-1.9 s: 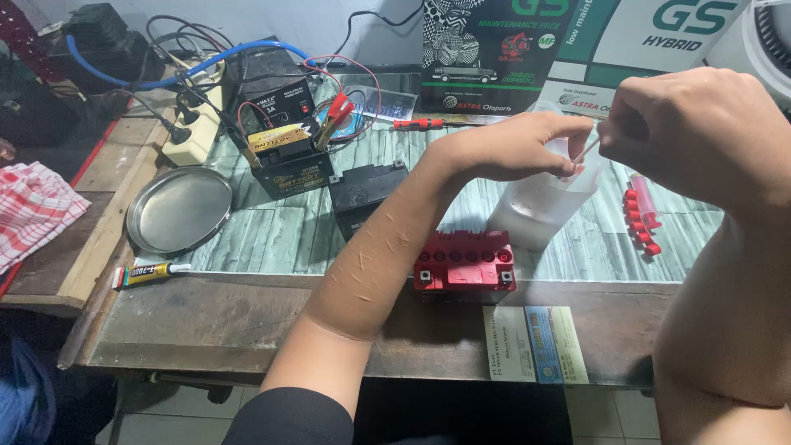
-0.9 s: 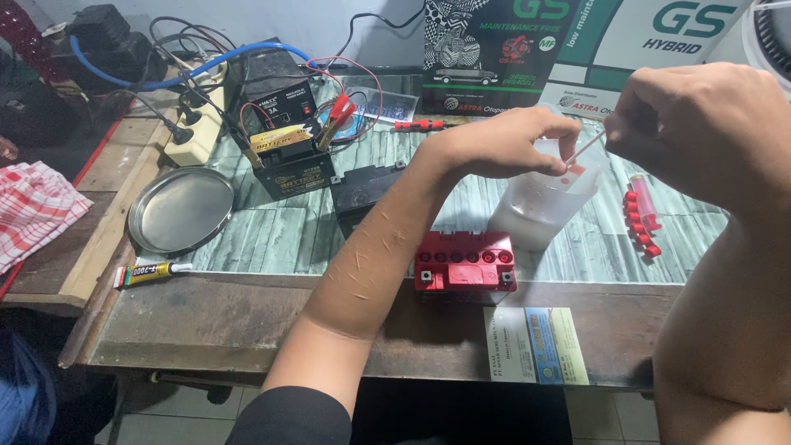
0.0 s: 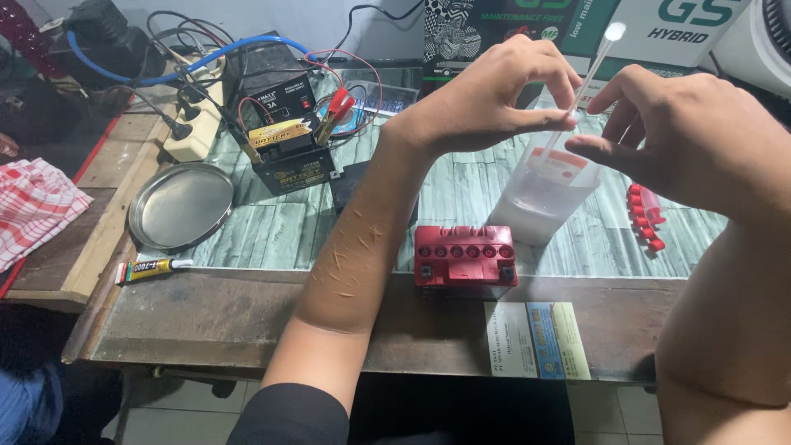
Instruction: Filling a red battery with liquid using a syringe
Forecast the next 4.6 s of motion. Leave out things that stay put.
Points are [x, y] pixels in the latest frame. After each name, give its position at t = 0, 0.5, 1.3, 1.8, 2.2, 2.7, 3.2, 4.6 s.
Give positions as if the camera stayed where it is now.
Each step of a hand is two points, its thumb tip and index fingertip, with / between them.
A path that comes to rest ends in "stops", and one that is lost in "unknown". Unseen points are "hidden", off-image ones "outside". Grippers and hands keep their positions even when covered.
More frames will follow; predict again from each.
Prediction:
thin clear syringe with white plunger: [572, 109] [573, 88] [592, 177] [598, 187] [592, 195] [558, 211] [534, 214] [528, 230]
left hand: [576, 127]/[565, 119] [581, 84]/[571, 85] [573, 48]/[570, 54] [591, 90]/[590, 82] [595, 92]/[595, 99] [604, 106]/[598, 100] [623, 149]/[636, 160] [602, 190]/[599, 181]
right hand: [574, 152]/[604, 115] [576, 137]/[581, 125] [539, 206]/[543, 203] [563, 215]/[559, 212] [556, 217]/[554, 215] [535, 228]/[527, 231] [520, 238]/[519, 236] [543, 229]/[538, 220]

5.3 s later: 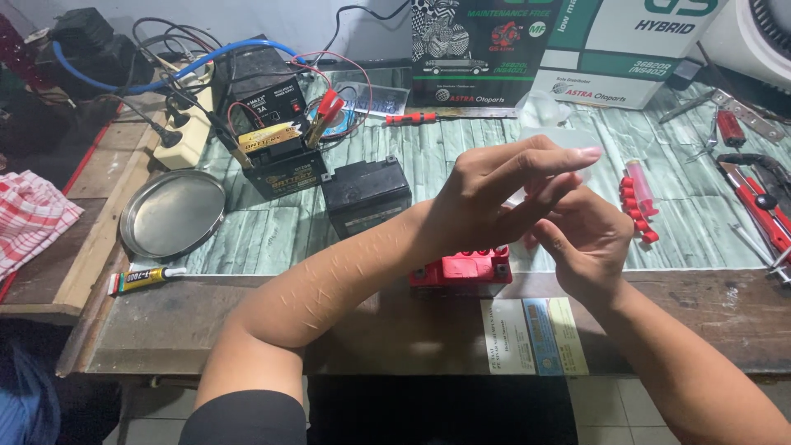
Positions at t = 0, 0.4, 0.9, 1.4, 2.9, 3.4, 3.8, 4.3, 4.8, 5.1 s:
thin clear syringe with white plunger: [524, 219] [522, 220] [520, 222] [519, 225] hidden hidden [630, 189] [655, 146] [606, 156] [592, 161]
left hand: [564, 181]/[587, 160] [559, 184]/[575, 165] [552, 189]/[566, 174] [551, 204]/[560, 191] [544, 206]/[527, 210] [553, 219]/[557, 208] [585, 388]/[588, 389] outside/[543, 423] outside outside
right hand: [538, 227]/[543, 213] [537, 228]/[538, 217] [533, 229]/[537, 216] [527, 235]/[532, 220] [529, 212]/[527, 206] [540, 220]/[528, 217] [659, 182]/[668, 181] [701, 131]/[699, 143] [621, 149]/[630, 155] [590, 163]/[604, 165]

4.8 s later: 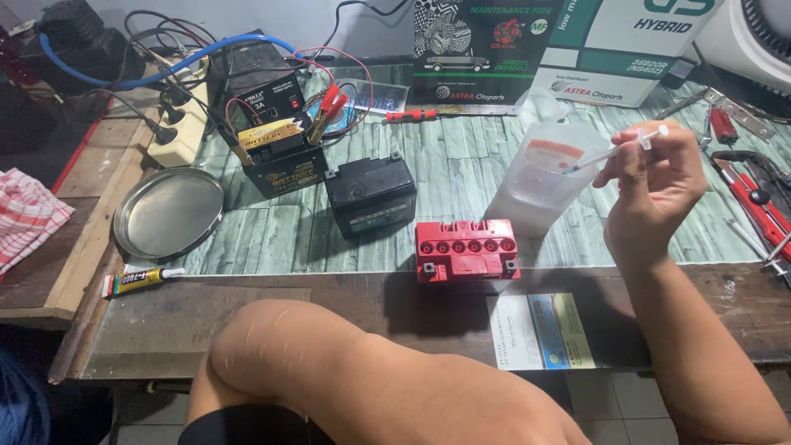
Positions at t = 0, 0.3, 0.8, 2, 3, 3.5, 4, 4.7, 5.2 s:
thin clear syringe with white plunger: [614, 151] [601, 155] [592, 161] [579, 154] hidden hidden hidden hidden hidden
left hand: outside outside [688, 383]/[636, 418] [577, 158]/[613, 132] [597, 140]/[617, 128] [594, 125]/[625, 120] [612, 118]/[641, 116] [606, 97]/[660, 113] [613, 131]/[626, 136]
right hand: [630, 143]/[638, 149] [599, 157]/[612, 160] [590, 163]/[599, 160] [561, 161]/[575, 160] [577, 153]/[589, 156] [571, 154]/[587, 166] [572, 162]/[590, 166] [565, 163]/[583, 142] [564, 163]/[585, 174]

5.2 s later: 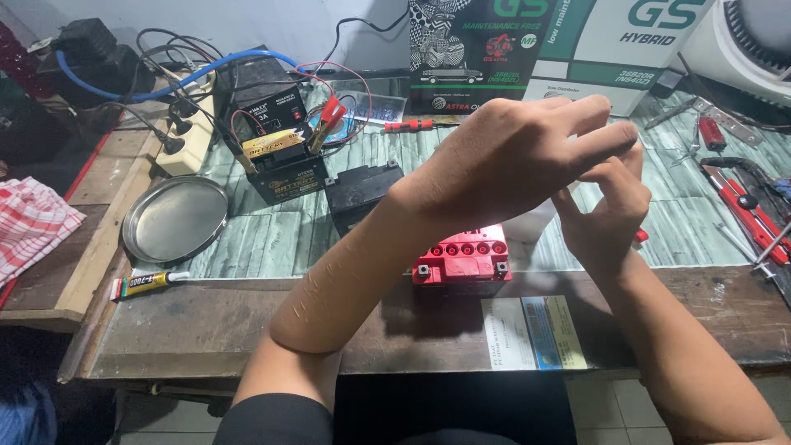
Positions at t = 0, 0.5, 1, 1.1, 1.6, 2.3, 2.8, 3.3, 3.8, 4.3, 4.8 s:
thin clear syringe with white plunger: hidden [618, 159] [592, 175] [584, 184] [568, 179] [532, 191] [508, 209] [501, 217] [506, 207] stops
left hand: [591, 141]/[601, 145] [567, 126]/[591, 85] [447, 78]/[416, 79] [433, 111]/[432, 50] [452, 139]/[422, 110] [458, 145]/[454, 75] [561, 139]/[545, 126] [563, 158]/[537, 168] [549, 148]/[572, 179] [550, 159]/[573, 178] [544, 178]/[564, 180]
right hand: [552, 171]/[572, 182] [617, 160]/[633, 162] [595, 189]/[599, 179] [589, 196]/[587, 181] [570, 189]/[572, 179] [534, 196]/[544, 189] [511, 221]/[515, 210] [511, 221]/[511, 214] [507, 221]/[512, 216] [499, 219]/[503, 215] [505, 218]/[508, 210]

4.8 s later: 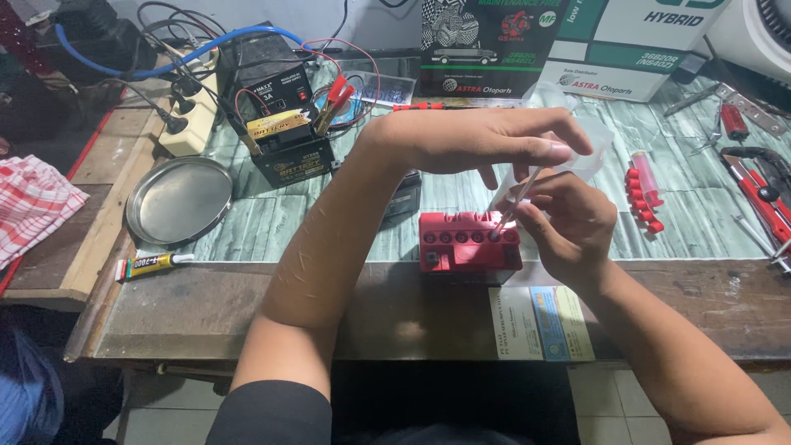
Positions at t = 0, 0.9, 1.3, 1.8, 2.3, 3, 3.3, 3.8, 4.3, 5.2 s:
thin clear syringe with white plunger: [520, 197] [516, 204] [512, 209] [513, 214] [675, 104] [600, 93] [589, 119] [576, 129] stops
left hand: [569, 161]/[587, 165] [557, 172]/[561, 174] [550, 185]/[561, 178] [557, 155]/[569, 156] [553, 74]/[568, 38] [611, 105]/[586, 87] [586, 137]/[588, 109] [601, 131]/[582, 113] [597, 135]/[587, 116] [585, 137]/[583, 122]
right hand: [520, 205]/[523, 196] [529, 198]/[528, 190] [521, 197]/[520, 188] [520, 202]/[523, 199] [718, 48]/[711, 41] [605, 74]/[624, 73] [608, 107]/[618, 108] [582, 116]/[610, 125] [589, 121]/[616, 127] [576, 122]/[634, 137]

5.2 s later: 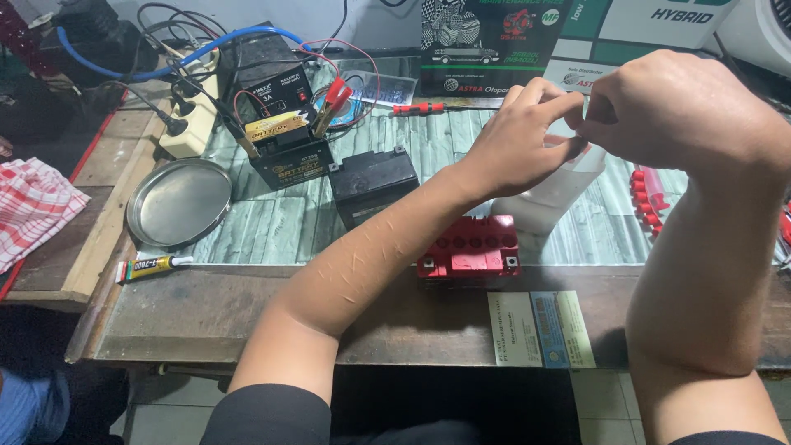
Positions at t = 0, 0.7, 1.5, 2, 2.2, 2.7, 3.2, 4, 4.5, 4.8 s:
thin clear syringe with white plunger: [578, 133] [578, 135] [578, 142] [581, 117] [592, 103] [573, 119] [564, 90] [522, 42] [510, 150] [508, 150]
left hand: [585, 140]/[584, 124] [580, 146]/[576, 139] [578, 150]/[570, 147] [576, 129]/[579, 117] [584, 114]/[583, 115] [565, 132]/[568, 120] [572, 102]/[563, 79] [534, 65]/[522, 42] [513, 180]/[520, 157] [509, 174]/[516, 155]
right hand: [576, 124]/[636, 140] [593, 119]/[618, 118] [610, 100]/[637, 95] [620, 63]/[634, 71] [628, 33]/[638, 53] [620, 36]/[625, 51] [610, 43]/[638, 23] [607, 60]/[638, 39] [595, 73]/[620, 49] [591, 75]/[618, 55]

